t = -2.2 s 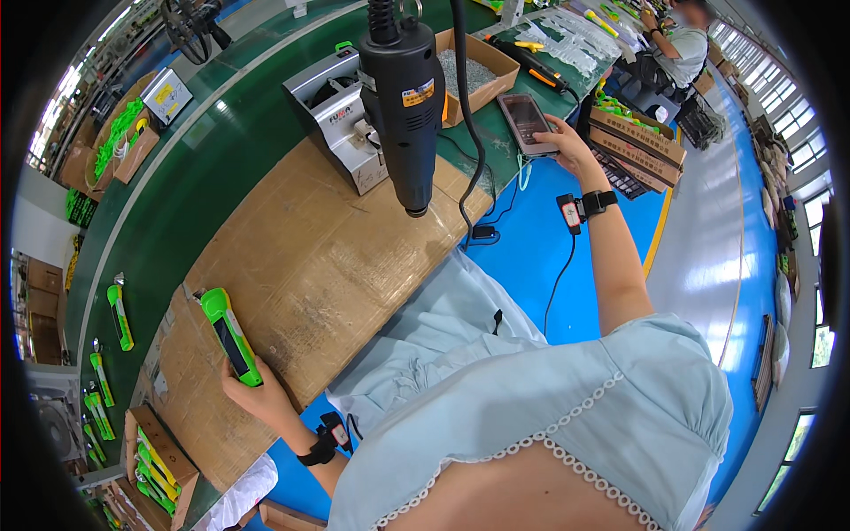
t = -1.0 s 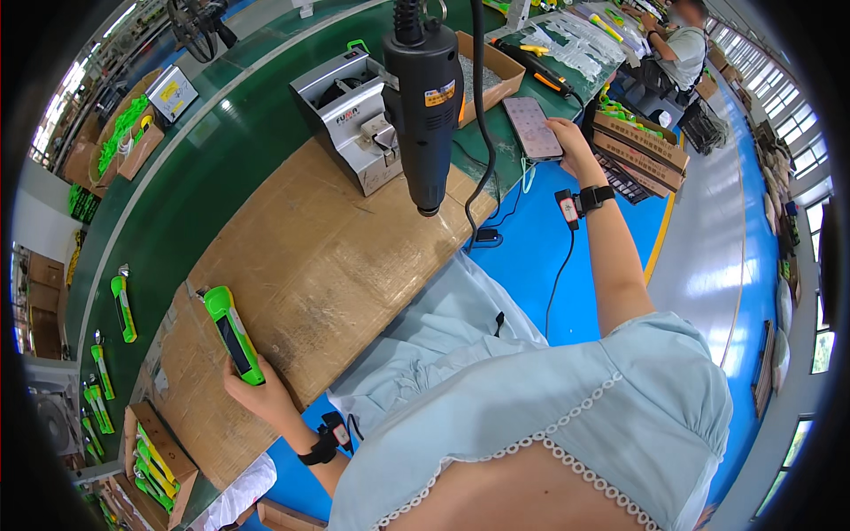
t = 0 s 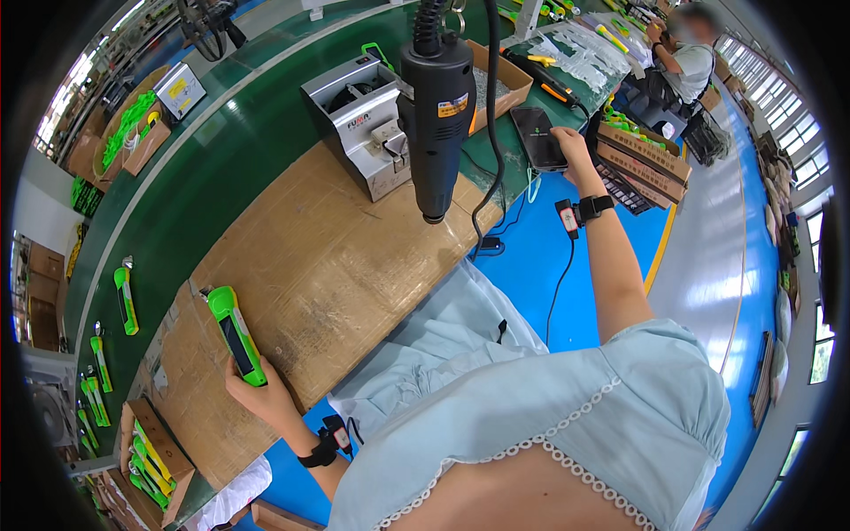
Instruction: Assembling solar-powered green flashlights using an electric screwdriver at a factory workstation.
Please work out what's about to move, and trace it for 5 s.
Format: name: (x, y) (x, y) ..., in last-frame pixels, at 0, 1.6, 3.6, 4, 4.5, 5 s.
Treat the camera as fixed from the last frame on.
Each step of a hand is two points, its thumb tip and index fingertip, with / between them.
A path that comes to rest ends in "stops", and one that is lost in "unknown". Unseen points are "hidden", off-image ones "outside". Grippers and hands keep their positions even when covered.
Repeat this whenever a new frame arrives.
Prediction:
smartphone: (539, 138) (517, 148) (512, 136) stops
right hand: (553, 128)/(551, 129) (546, 134)/(537, 127) (546, 148)/(521, 117) (547, 138)/(515, 116) (550, 140)/(515, 112) (546, 140)/(518, 105)

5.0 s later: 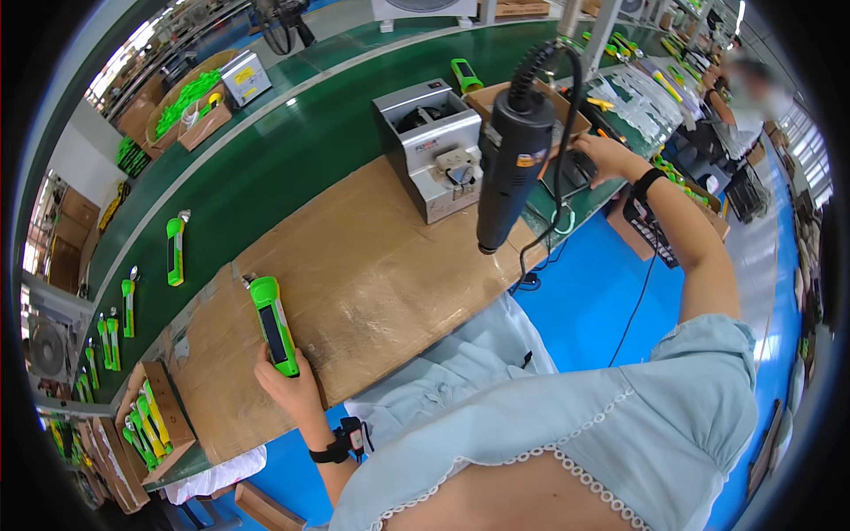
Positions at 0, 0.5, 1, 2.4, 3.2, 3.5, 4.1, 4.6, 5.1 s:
green solar flashlight: (274, 327) (310, 312) (357, 305) (386, 305) (387, 300) (385, 300) (387, 297) (384, 301) (388, 305)
black electric screwdriver: (513, 167) (513, 167) (513, 167) (487, 130) (484, 206) (487, 226) (470, 212) (507, 103) (497, 141)
left hand: (296, 354)/(266, 345) (353, 342)/(307, 310) (349, 320)/(341, 285) (390, 324)/(368, 298) (390, 315)/(370, 293) (389, 317)/(369, 293) (393, 318)/(370, 292) (430, 291)/(412, 265) (436, 288)/(420, 265)
right hand: (596, 185)/(574, 147) (590, 183)/(605, 161) (483, 250)/(508, 184) (458, 126)/(459, 89) (448, 227)/(456, 171) (446, 247)/(458, 190) (433, 240)/(442, 195) (471, 95)/(490, 77) (462, 144)/(468, 114)

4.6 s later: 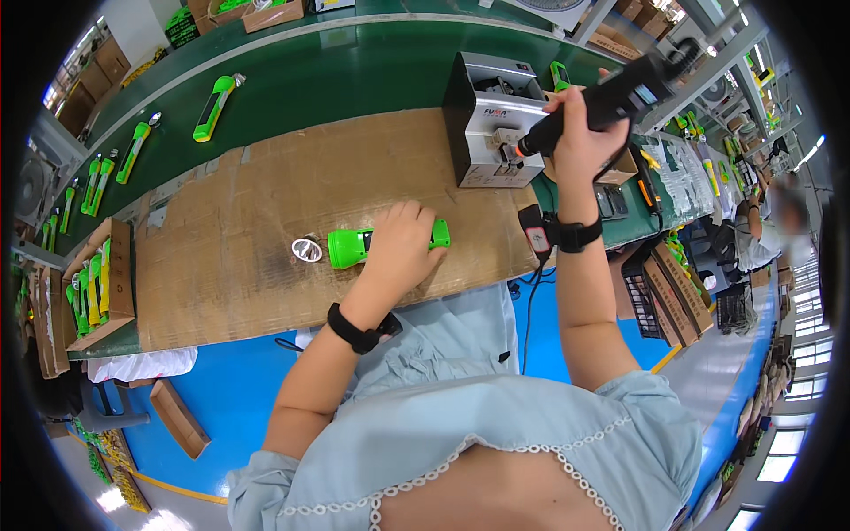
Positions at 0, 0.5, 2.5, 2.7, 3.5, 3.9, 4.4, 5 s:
black electric screwdriver: (598, 109) (578, 135) (540, 164) (541, 162) (524, 142) (517, 136) (498, 139) (595, 97)
left hand: (436, 250)/(430, 218) (443, 250)/(439, 221) (447, 262)/(449, 236) (446, 261)/(449, 238) (441, 244)/(433, 218) (442, 246)/(433, 220) (448, 247)/(433, 215) (419, 235)/(415, 203)
right hand: (567, 87)/(589, 82) (543, 122)/(558, 101) (487, 174)/(515, 147) (490, 168)/(511, 144) (472, 149)/(508, 122) (465, 144)/(498, 118) (451, 151)/(477, 125) (567, 78)/(594, 73)

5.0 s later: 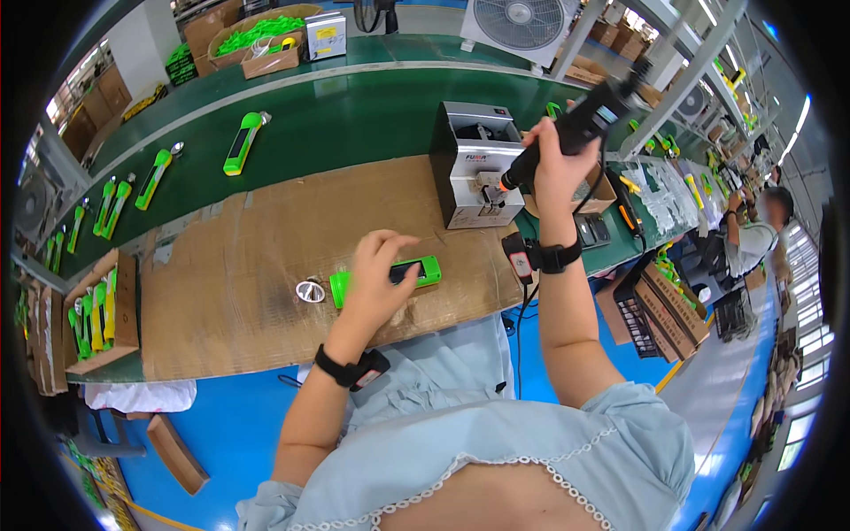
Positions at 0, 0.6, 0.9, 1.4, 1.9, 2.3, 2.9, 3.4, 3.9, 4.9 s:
green solar flashlight: (386, 279) (400, 279) (408, 277) (408, 280) (417, 276) (444, 285) (450, 277) (435, 285) (431, 287) (429, 280)
black electric screwdriver: (568, 135) (555, 179) (511, 221) (482, 221) (490, 214) (600, 182) (547, 130) (504, 197) (479, 193) (612, 199)
left hand: (415, 273)/(411, 243) (392, 296)/(379, 268) (415, 292)/(398, 266) (412, 292)/(396, 265) (412, 292)/(401, 262) (423, 305)/(417, 271) (411, 311)/(404, 279) (412, 310)/(403, 275) (412, 307)/(404, 273) (399, 310)/(388, 273)
right hand: (543, 121)/(567, 114) (522, 173)/(537, 141) (460, 231)/(484, 181) (433, 235)/(453, 197) (442, 224)/(460, 185) (573, 168)/(592, 132) (519, 125)/(537, 118) (445, 225)/(473, 190) (421, 225)/(454, 177) (577, 202)/(589, 158)

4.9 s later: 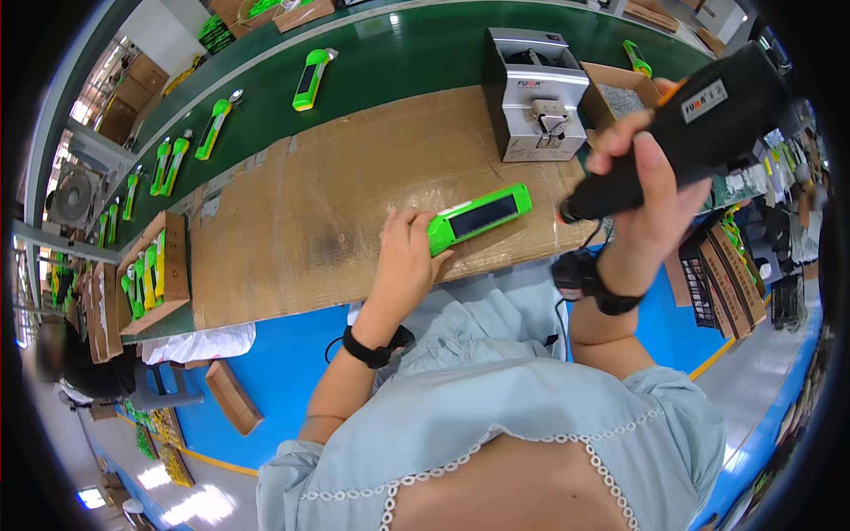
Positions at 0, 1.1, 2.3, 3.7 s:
green solar flashlight: (469, 222) (396, 101) (411, 35) (411, 35)
black electric screwdriver: (677, 137) (602, 160) (664, 151) (664, 151)
green solar flashlight: (311, 80) (311, 80) (322, 75) (287, 93)
green and yellow solar flashlight: (212, 129) (212, 129) (212, 129) (243, 112)
left hand: (446, 252)/(433, 213) (388, 162)/(363, 132) (314, 103)/(296, 101) (277, 130)/(267, 115)
right hand: (634, 135)/(647, 85) (557, 161)/(592, 139) (740, 412)/(728, 376) outside

